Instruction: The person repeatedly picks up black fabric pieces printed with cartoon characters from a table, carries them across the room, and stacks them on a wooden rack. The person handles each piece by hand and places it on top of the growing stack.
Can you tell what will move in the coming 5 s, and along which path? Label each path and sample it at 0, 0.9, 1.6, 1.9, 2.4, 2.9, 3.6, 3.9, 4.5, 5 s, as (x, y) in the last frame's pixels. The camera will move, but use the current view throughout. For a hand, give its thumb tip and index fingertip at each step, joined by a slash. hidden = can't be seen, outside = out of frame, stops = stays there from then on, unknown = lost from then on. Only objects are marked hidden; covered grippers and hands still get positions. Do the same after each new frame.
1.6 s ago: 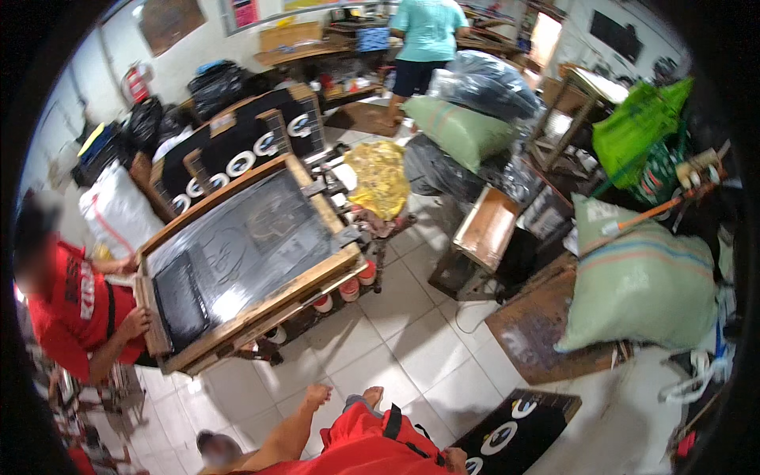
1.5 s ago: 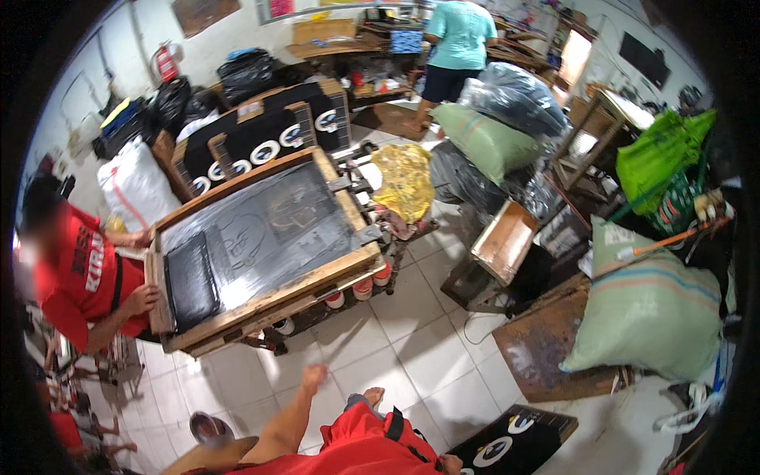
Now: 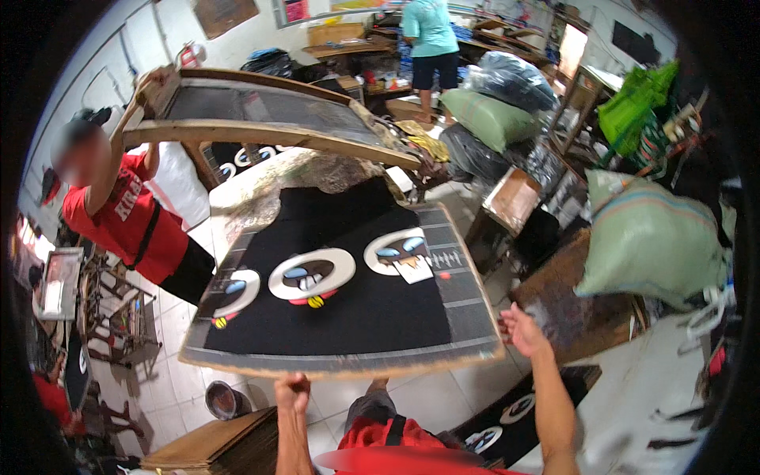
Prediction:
board with black cat-print fabric: (332, 280) (517, 320) (577, 247) (595, 249) (597, 260) (602, 294) (603, 270) (606, 274) (612, 278) (612, 316)
left hand: (296, 373)/(289, 378) (388, 317)/(418, 333) (427, 244)/(456, 269) (454, 225)/(476, 257) (475, 222)/(489, 256) unknown
right hand: (516, 308)/(503, 317) (579, 469)/(568, 470) (701, 294)/(713, 284) (710, 310)/(710, 305) (712, 344)/(713, 341) (708, 350)/(709, 348) (705, 354)/(706, 355) (709, 345)/(710, 348) (710, 349)/(713, 346) (651, 381)/(663, 368)

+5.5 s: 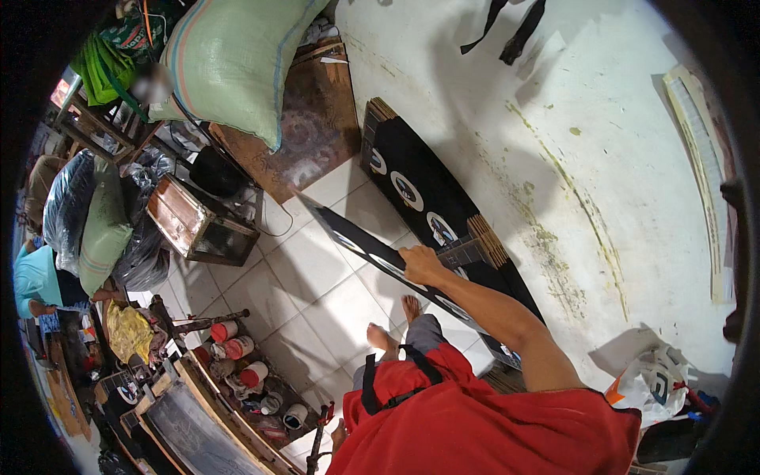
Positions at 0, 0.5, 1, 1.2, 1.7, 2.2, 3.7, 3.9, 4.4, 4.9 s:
board with black cat-print fabric: (392, 259) (431, 238) (410, 195) (404, 184) (405, 181) (405, 181) (422, 187) stops
left hand: (333, 410)/(340, 417) (314, 353)/(318, 354) (375, 396)/(379, 402) (369, 390)/(372, 395) (364, 379)/(369, 384) (366, 371)/(370, 377) (322, 364)/(325, 367) (327, 360)/(330, 364) (319, 376)/(322, 379) (324, 358)/(327, 362)
right hand: (408, 266)/(406, 257) (451, 244)/(449, 234) (427, 196)/(427, 190) (418, 186)/(421, 179) (419, 184)/(422, 177) (418, 185)/(422, 175) (473, 288)/(479, 271) (477, 280)/(479, 266) (474, 264)/(476, 244) (476, 263)/(476, 245)

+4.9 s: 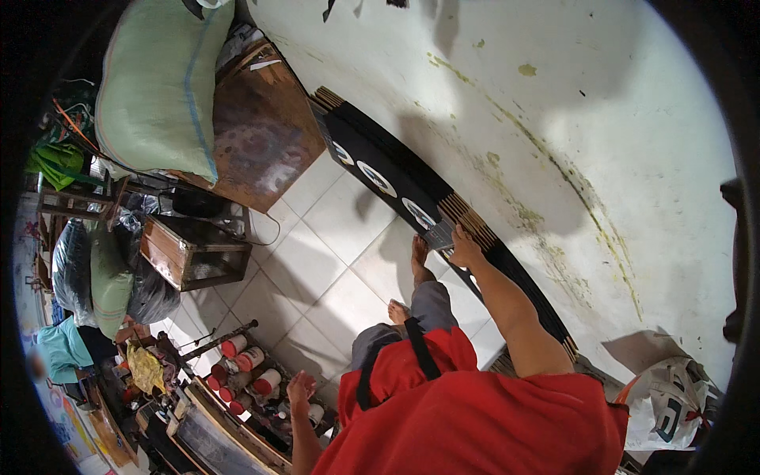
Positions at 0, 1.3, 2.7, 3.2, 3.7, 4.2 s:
left hand: (302, 373)/(307, 375) (393, 367)/(392, 365) (385, 355)/(393, 355) (389, 348)/(393, 351) (385, 346)/(390, 348) (385, 341)/(386, 343)
right hand: (456, 254)/(456, 231) (439, 270)/(436, 258) (403, 249)/(406, 246) (421, 247)/(422, 245) (418, 242)/(416, 239) (418, 241)/(418, 236)

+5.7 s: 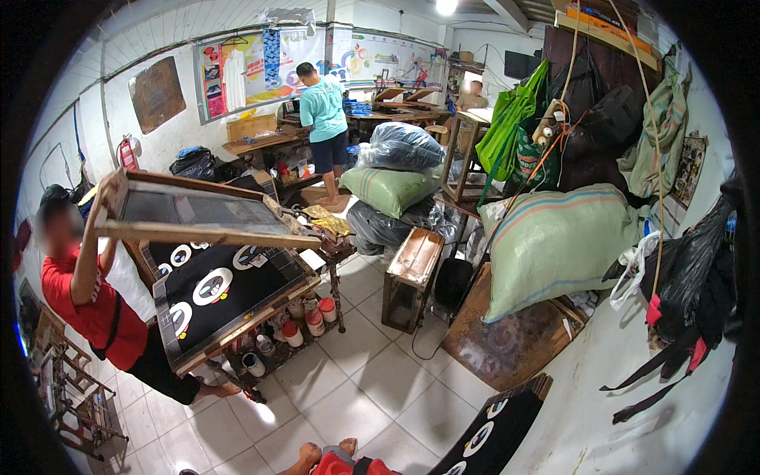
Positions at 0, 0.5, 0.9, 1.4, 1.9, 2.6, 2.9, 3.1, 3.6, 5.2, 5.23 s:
left hand: (319, 453)/(318, 453) (322, 459)/(320, 461) (318, 460)/(315, 462) (319, 460)/(317, 460) (322, 462)/(320, 462) (325, 457)/(323, 458) (325, 460)/(322, 458) (326, 456)/(323, 456) (311, 463)/(307, 466) (319, 416)/(318, 421) (319, 417)/(318, 423)
right hand: outside outside outside outside outside outside outside outside outside (414, 458)/(416, 461) (414, 457)/(416, 461)

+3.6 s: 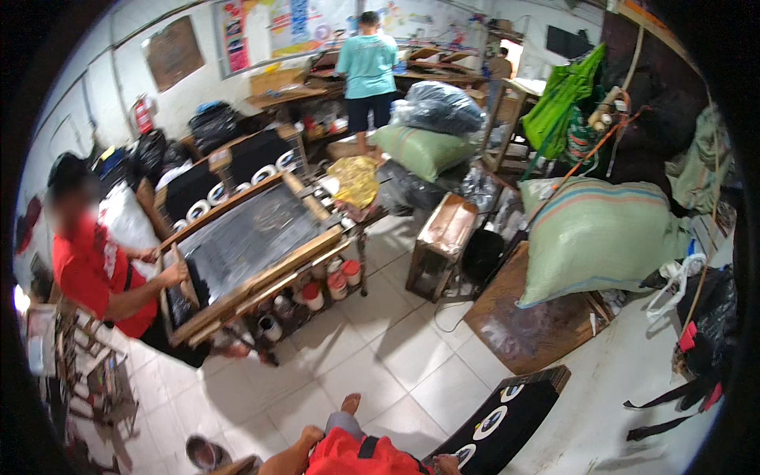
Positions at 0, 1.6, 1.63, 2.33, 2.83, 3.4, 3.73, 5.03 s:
board with black cat-print fabric: (244, 257) (244, 257) (244, 257) (244, 257) (244, 257) (244, 257) (244, 257) (224, 234)
left hand: (324, 437)/(320, 439) (336, 388)/(335, 394) (336, 390)/(334, 396) (317, 392)/(318, 394) (320, 378)/(320, 382) (323, 377)/(323, 381) (303, 352)/(304, 354) (229, 289)/(228, 291)
right hand: (431, 458)/(432, 460) (426, 437)/(428, 439) (427, 436)/(428, 439) (430, 443)/(429, 445) (416, 424)/(418, 424) (411, 443)/(413, 444) (430, 432)/(431, 432) (425, 400)/(429, 399)

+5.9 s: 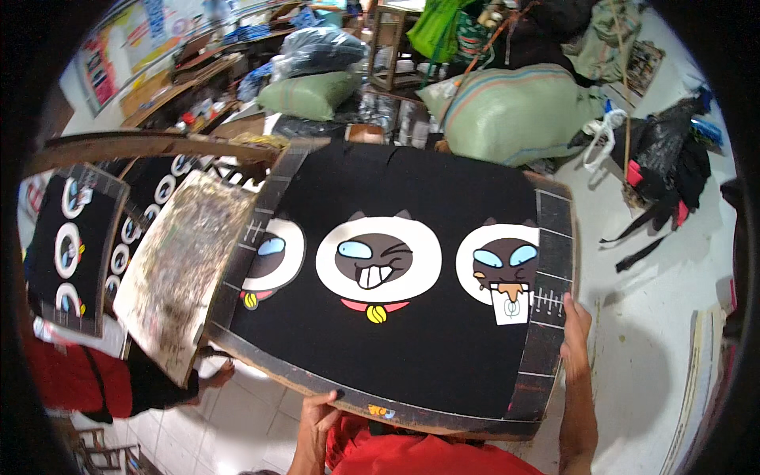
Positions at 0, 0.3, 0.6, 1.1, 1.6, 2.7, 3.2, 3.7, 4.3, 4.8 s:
board with black cat-print fabric: (389, 275) (429, 229) (445, 213) (470, 224) (484, 230) (506, 234) (461, 325) (433, 425) (448, 440) (453, 445)
left hand: (329, 388)/(329, 376) (298, 316)/(336, 311) (305, 283)/(350, 284) (313, 256)/(361, 267) (324, 246)/(360, 263) (326, 249)/(364, 260) (320, 316)/(316, 329) (275, 377)/(273, 380) (285, 405)/(281, 405) (291, 399)/(289, 399)
right hand: (568, 297)/(558, 305) (596, 364)/(584, 365) (679, 357)/(702, 350) (690, 253)/(690, 232) (694, 316)/(700, 285) (685, 334)/(691, 294) (483, 363)/(496, 359) (432, 447)/(436, 442) (436, 470)/(440, 467) (443, 472)/(445, 470)

